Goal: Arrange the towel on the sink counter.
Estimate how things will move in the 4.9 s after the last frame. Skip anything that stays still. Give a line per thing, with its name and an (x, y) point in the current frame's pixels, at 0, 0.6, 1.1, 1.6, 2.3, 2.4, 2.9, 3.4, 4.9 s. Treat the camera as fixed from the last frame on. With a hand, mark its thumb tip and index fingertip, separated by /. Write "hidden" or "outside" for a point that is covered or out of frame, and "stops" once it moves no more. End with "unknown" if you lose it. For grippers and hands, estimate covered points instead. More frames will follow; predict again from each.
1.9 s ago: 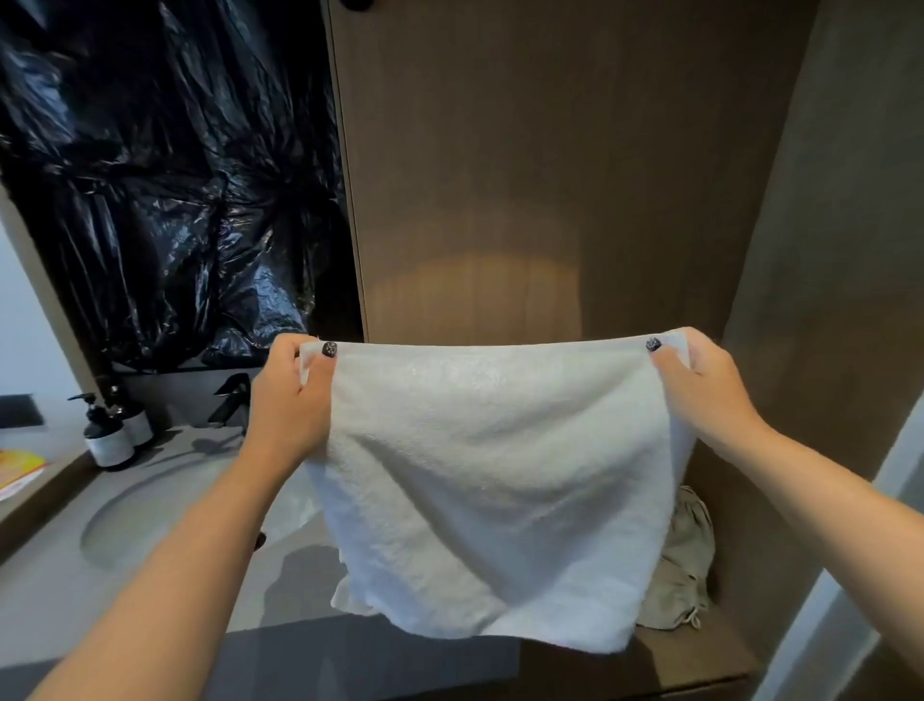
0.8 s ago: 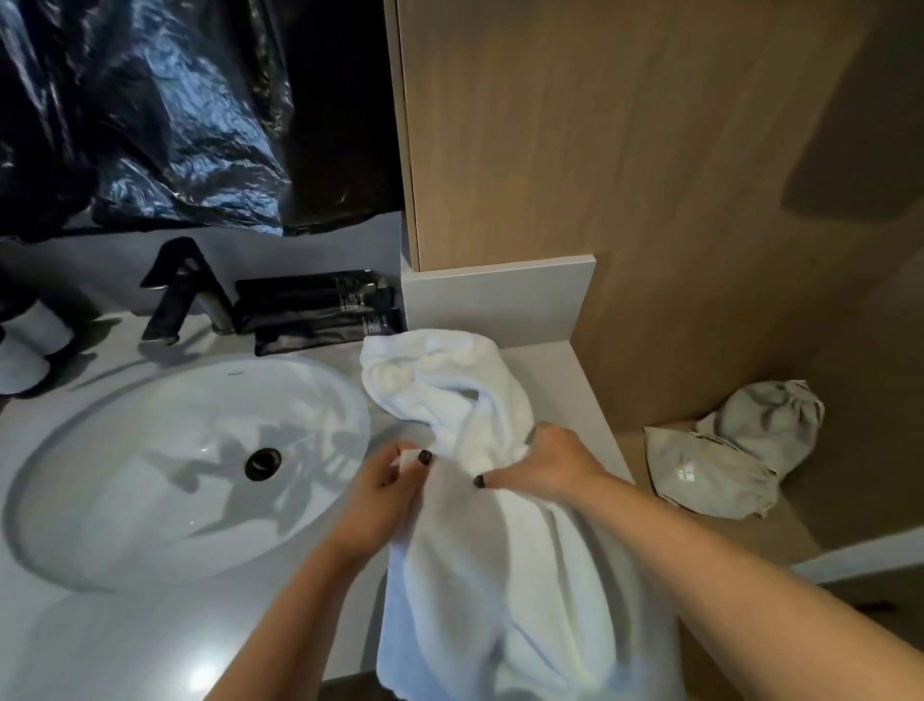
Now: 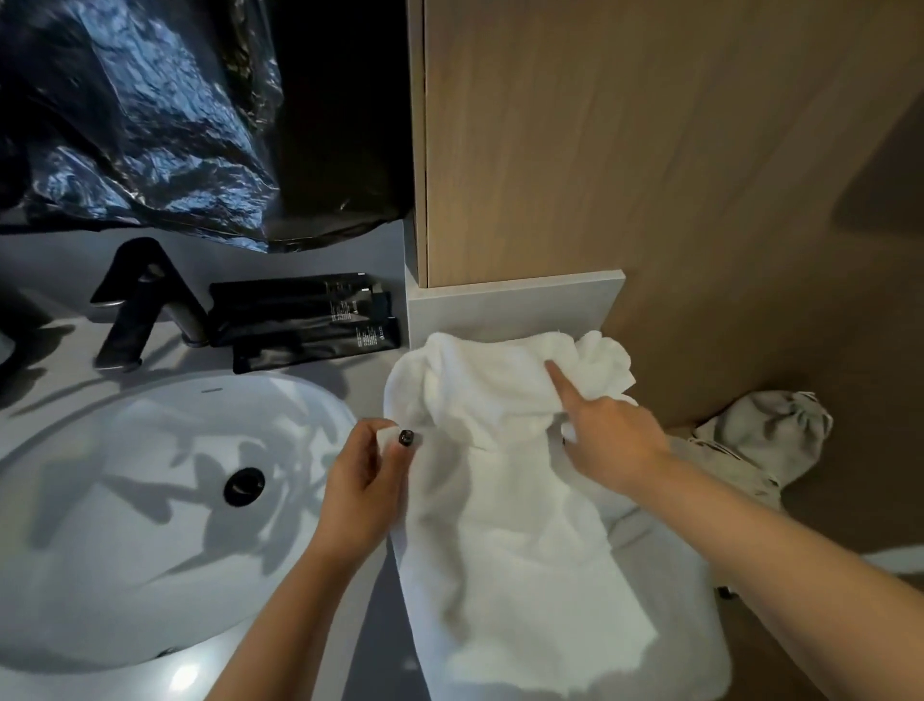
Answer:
white hand towel: (549, 585) (561, 560) (581, 599) outside (560, 649) (544, 621) (524, 602) (519, 593) (634, 699)
crumpled white towel: (505, 383) (528, 379) (518, 390) stops
left hand: (411, 434)/(409, 436) (471, 413)/(471, 403) (400, 459)/(397, 465) (363, 688)/(359, 670) (336, 512)/(324, 521) (340, 493)/(333, 499) (476, 559)/(439, 496) (471, 552)/(439, 487) (509, 591)/(486, 594)
right hand: (553, 421)/(549, 351) (559, 437)/(539, 370) (655, 434)/(687, 363) (866, 577)/(897, 576) (718, 452)/(717, 478) (693, 448)/(677, 461) (548, 557)/(534, 497) (537, 540)/(541, 470) (553, 498)/(521, 481)

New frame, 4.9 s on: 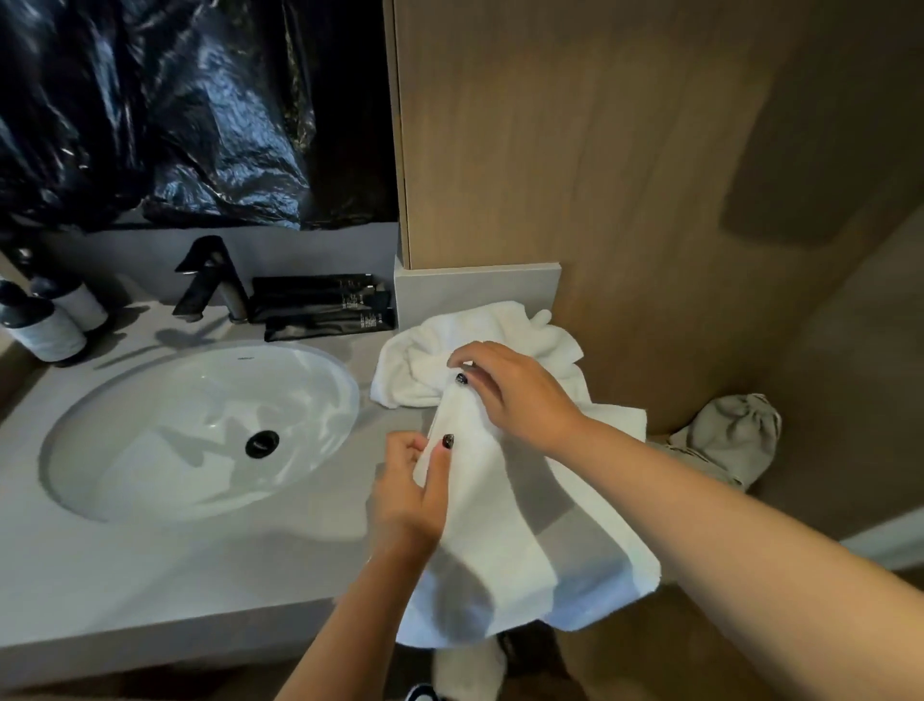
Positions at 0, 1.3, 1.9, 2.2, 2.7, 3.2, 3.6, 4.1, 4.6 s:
white hand towel: (520, 513) (480, 523) (466, 513) (464, 513) (466, 511) (472, 513) (474, 517) (474, 517) (478, 529)
left hand: (440, 443)/(427, 451) (372, 442)/(362, 438) (423, 475)/(415, 436) (425, 482)/(412, 433) (427, 507)/(421, 464) (408, 547)/(405, 506) (410, 689)/(395, 659) (409, 643)/(404, 628) (402, 663)/(406, 657)
right hand: (466, 368)/(449, 363) (642, 405)/(637, 403) (492, 482)/(491, 438) (490, 480)/(497, 434) (467, 510)/(475, 462) (505, 522)/(505, 477) (512, 650)/(506, 637) (474, 635)/(475, 630) (474, 640)/(459, 627)

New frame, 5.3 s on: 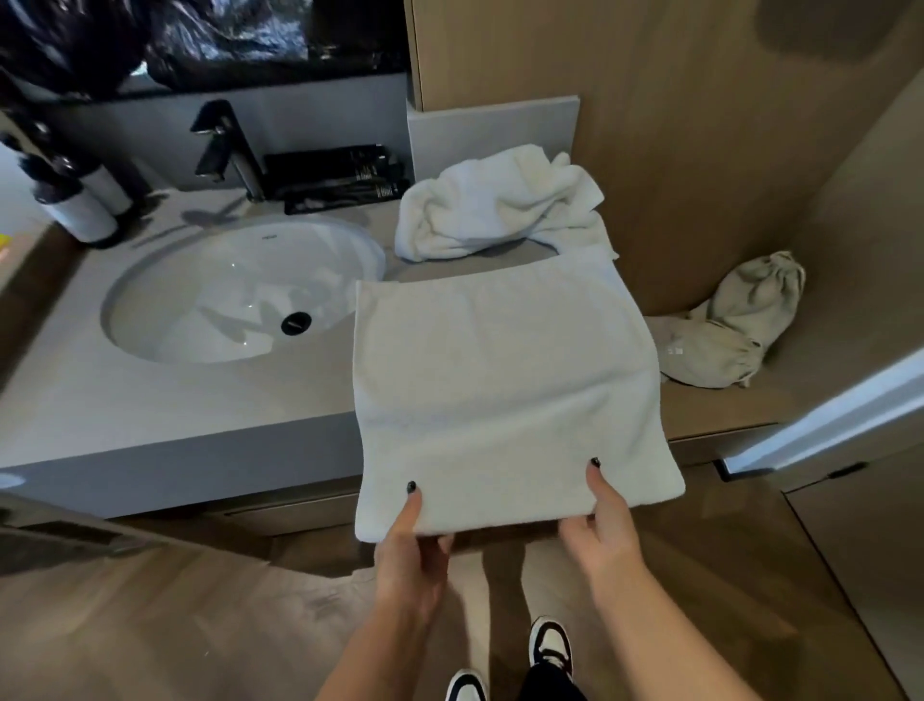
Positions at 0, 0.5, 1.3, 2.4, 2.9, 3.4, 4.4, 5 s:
white hand towel: (508, 397) (514, 376) (496, 260) (538, 342) (510, 325) (491, 320) stops
left hand: (429, 492)/(423, 478) (356, 432)/(348, 430) (305, 199)/(308, 241) (352, 381)/(352, 391) (346, 288)/(359, 312) (360, 284)/(359, 299) (403, 303)/(388, 277) (425, 306)/(406, 278)
right hand: (578, 461)/(573, 452) (706, 424)/(721, 408) (694, 143)/(696, 159) (724, 317)/(711, 319) (649, 251)/(674, 267) (606, 259)/(607, 271) (515, 296)/(508, 277) (503, 286)/(517, 252)

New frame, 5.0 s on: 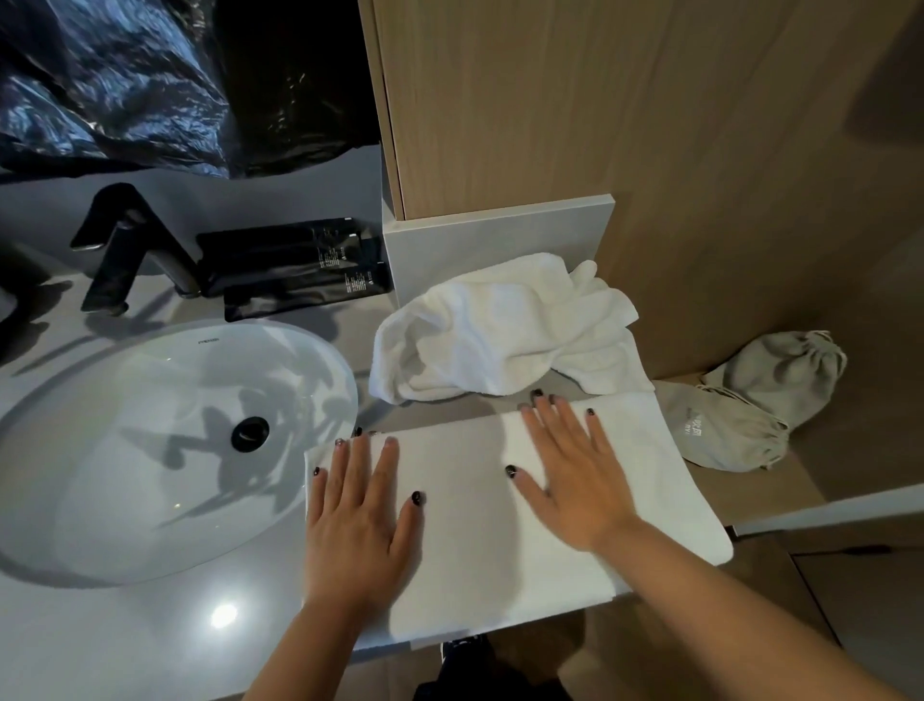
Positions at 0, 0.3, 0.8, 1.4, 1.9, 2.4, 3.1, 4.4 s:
white hand towel: (498, 513) (494, 515) (500, 522) (511, 527) (529, 562) (503, 557) (496, 555) (498, 515)
left hand: (411, 497)/(385, 441) (384, 493)/(353, 444) (447, 538)/(422, 473) (519, 611)/(481, 537) (458, 654)/(497, 566) (380, 686)/(392, 595) (322, 691)/(359, 604) (329, 572)/(308, 588)
right hand: (516, 463)/(531, 400) (582, 447)/(603, 390) (535, 510)/(542, 446) (548, 623)/(536, 532) (638, 622)/(588, 550) (570, 611)/(535, 548) (673, 605)/(625, 526) (671, 499)/(691, 508)

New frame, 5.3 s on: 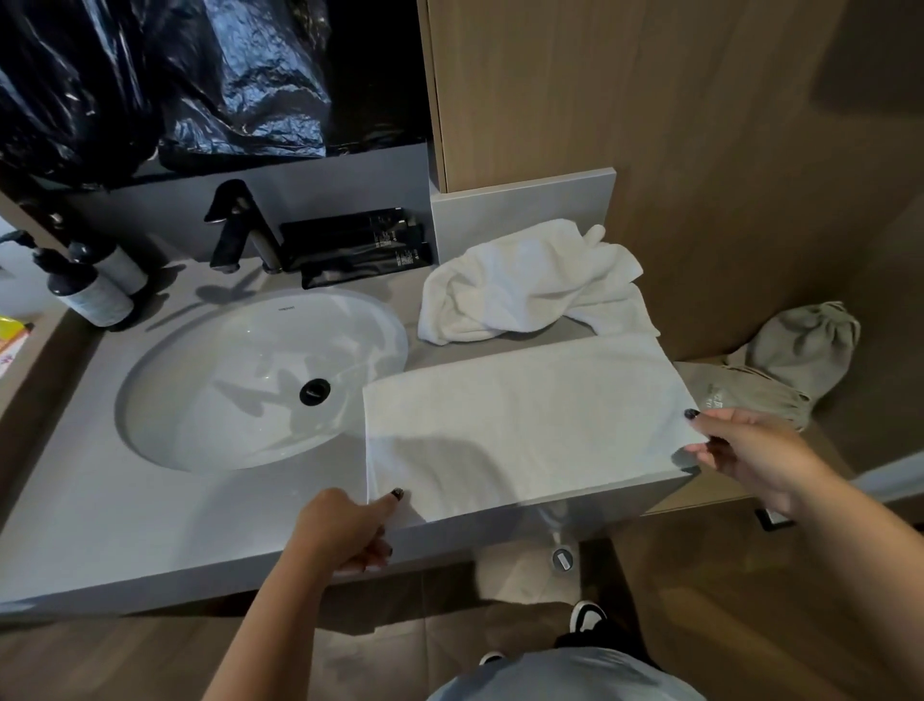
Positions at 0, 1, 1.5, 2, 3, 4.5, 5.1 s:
white hand towel: (520, 426) (521, 418) (521, 418) (523, 421) (522, 429) (539, 428) (519, 433)
left hand: (399, 492)/(380, 538) (402, 466)/(395, 486) (402, 459)/(385, 466) (383, 446)/(375, 442) (457, 427)/(461, 388) (473, 390)/(474, 355) (442, 398)/(437, 370)
right hand: (691, 421)/(690, 421) (682, 420)/(680, 420) (678, 413)/(677, 425) (685, 431)/(680, 419) (677, 450)/(688, 463) (603, 380)/(585, 355) (594, 364)/(591, 353)

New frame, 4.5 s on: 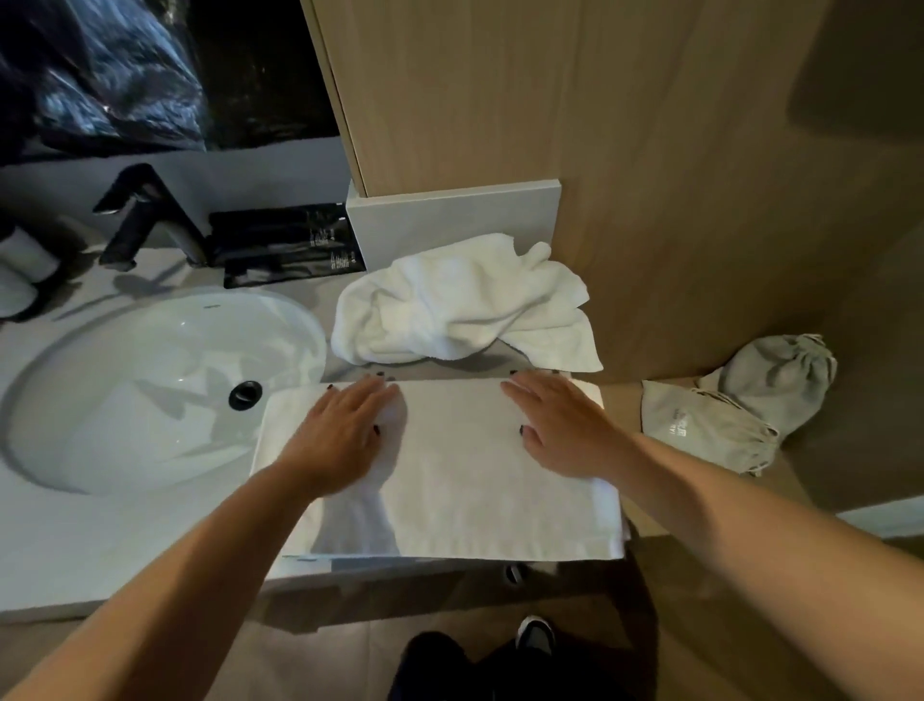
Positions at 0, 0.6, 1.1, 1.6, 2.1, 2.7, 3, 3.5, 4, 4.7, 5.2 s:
white hand towel: (450, 470) (429, 474) (417, 427) (410, 429) (417, 418) (427, 423) (437, 427) (433, 427) (435, 435) (433, 441) (419, 445)
left hand: (382, 423)/(391, 381) (350, 427)/(355, 391) (273, 370)/(259, 360) (253, 378)/(287, 398) (275, 398)/(258, 403) (271, 391)/(377, 402) (408, 382)/(424, 394) (404, 415)/(416, 406) (376, 426)/(389, 422) (312, 446)/(300, 458) (311, 451)/(263, 394)
right hand: (524, 423)/(513, 389) (520, 401)/(515, 391) (565, 371)/(558, 357) (545, 378)/(552, 375) (550, 360)/(577, 355) (560, 401)/(570, 392) (560, 405)/(571, 395) (570, 418)/(567, 410) (574, 450)/(593, 436) (577, 449)/(616, 445) (573, 469)/(572, 389)

